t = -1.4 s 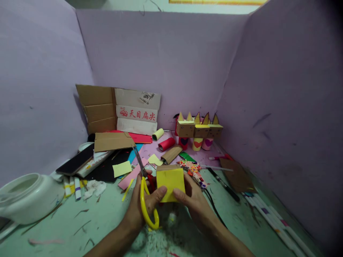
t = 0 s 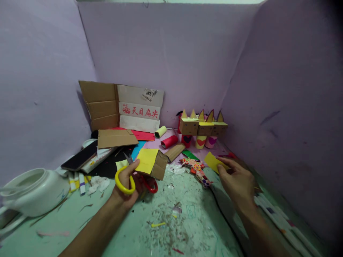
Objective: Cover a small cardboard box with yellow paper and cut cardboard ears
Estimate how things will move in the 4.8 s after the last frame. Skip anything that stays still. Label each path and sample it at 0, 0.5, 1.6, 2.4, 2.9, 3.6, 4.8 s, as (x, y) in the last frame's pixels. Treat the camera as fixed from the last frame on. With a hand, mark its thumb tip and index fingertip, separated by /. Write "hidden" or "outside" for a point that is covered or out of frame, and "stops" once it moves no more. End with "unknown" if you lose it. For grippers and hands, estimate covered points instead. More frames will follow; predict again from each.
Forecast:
small cardboard box with yellow paper: (152, 163) (172, 182) (152, 164) (176, 188) (186, 182) (189, 179) hidden
scissors with red and yellow handles: (133, 176) (152, 183) (139, 178) (147, 181) (146, 183) (165, 188) (156, 185)
yellow paper offcut: (215, 163) (216, 173) stops
left hand: (141, 161)/(147, 160) (162, 174)/(166, 170) (143, 163)/(150, 163) (167, 181)/(156, 168) (161, 181)/(154, 173) (158, 196)/(167, 176) (160, 187)/(162, 184)
right hand: (218, 164)/(219, 157) (182, 181)/(187, 179) (261, 160)/(258, 171) (193, 187)/(186, 162) (190, 182)/(190, 162) (188, 185)/(195, 161) unknown

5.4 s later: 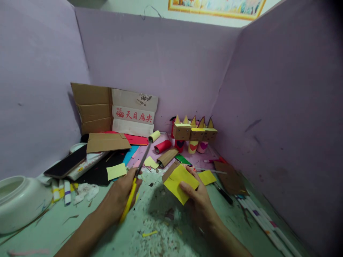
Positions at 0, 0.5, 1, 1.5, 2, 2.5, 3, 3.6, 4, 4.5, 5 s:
small cardboard box with yellow paper: (180, 183) (180, 182) (181, 184) (180, 184) (176, 192) (170, 199) (163, 195) (166, 198) (163, 197) (166, 191) (162, 190)
scissors with red and yellow handles: (135, 181) (151, 193) (139, 189) (129, 185) (120, 181) (118, 189) stops
left hand: (141, 179)/(142, 177) (146, 200)/(154, 183) unknown
right hand: (183, 181)/(187, 165) (180, 185)/(188, 167) (181, 185)/(188, 167) (180, 184)/(185, 167) (177, 190)/(181, 170) (171, 193)/(173, 175) (168, 196)/(169, 178) (169, 193)/(171, 178) (169, 188)/(169, 180) (179, 178)/(164, 176) (172, 197)/(176, 171)

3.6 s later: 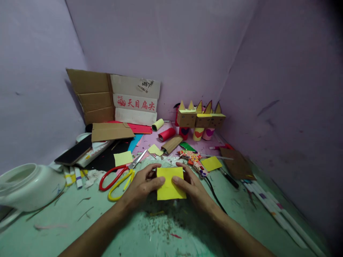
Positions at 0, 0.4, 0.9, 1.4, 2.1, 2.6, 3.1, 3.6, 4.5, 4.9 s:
small cardboard box with yellow paper: (171, 183) (168, 181) (171, 176) (167, 175) (161, 163) (176, 174) (169, 179) (173, 166) (165, 163) (169, 167)
left hand: (166, 177)/(163, 166) (162, 170)/(165, 174) (168, 193)/(164, 160) (167, 185)/(166, 166) (170, 180)/(150, 155) (163, 182)/(164, 173) (170, 182)/(162, 161) (168, 175)/(152, 157) (160, 169)/(157, 155) (161, 167)/(157, 157)
right hand: (173, 178)/(175, 164) (174, 173)/(173, 166) (184, 164)/(168, 162) (177, 181)/(181, 156) (166, 194)/(176, 159) (183, 181)/(178, 158) (179, 170)/(167, 169) (172, 179)/(184, 154) (170, 199)/(170, 177) (179, 174)/(180, 167)

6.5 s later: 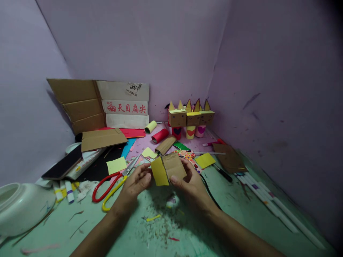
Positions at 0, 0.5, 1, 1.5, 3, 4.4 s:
small cardboard box with yellow paper: (168, 170) (165, 172) (161, 170) (159, 172) (163, 175) (162, 174)
left hand: (152, 174)/(153, 165) (164, 189)/(150, 159) (158, 182)/(149, 159) (160, 187)/(146, 157) (144, 186)/(149, 180) (161, 187)/(156, 161)
right hand: (171, 177)/(176, 159) (168, 182)/(172, 163) (172, 171)/(164, 164) (172, 171)/(163, 165) (176, 188)/(179, 188) (170, 180)/(172, 162)

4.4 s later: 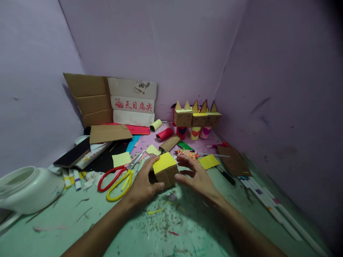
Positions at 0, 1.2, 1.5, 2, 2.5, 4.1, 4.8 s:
small cardboard box with yellow paper: (166, 170) (169, 175) (172, 175) (174, 172) (190, 167) (165, 168) (159, 175)
left hand: (165, 182)/(160, 157) (166, 183)/(158, 160) (171, 189)/(163, 162) (172, 190)/(155, 157) (154, 173)/(154, 162) unknown
right hand: (174, 176)/(176, 159) (179, 171)/(178, 174) (174, 175)/(182, 172) (173, 183)/(177, 157) (198, 160)/(180, 160) (176, 175)/(175, 160) (183, 195)/(181, 182)

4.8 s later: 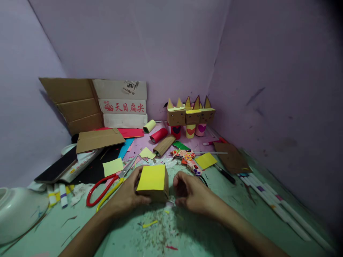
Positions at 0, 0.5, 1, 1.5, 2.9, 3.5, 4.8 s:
small cardboard box with yellow paper: (153, 183) (151, 179) (161, 181) (160, 186) (162, 181) stops
left hand: (152, 198)/(149, 166) (150, 194)/(147, 164) (166, 197)/(147, 160) (151, 197)/(147, 185) (161, 199)/(150, 164) (152, 196)/(141, 158) (118, 172)/(118, 164)
right hand: (180, 202)/(176, 188) (178, 194)/(175, 179) (171, 194)/(164, 174) (174, 193)/(173, 189) (170, 187)/(166, 161) (169, 189)/(169, 155) (193, 149)/(184, 145)

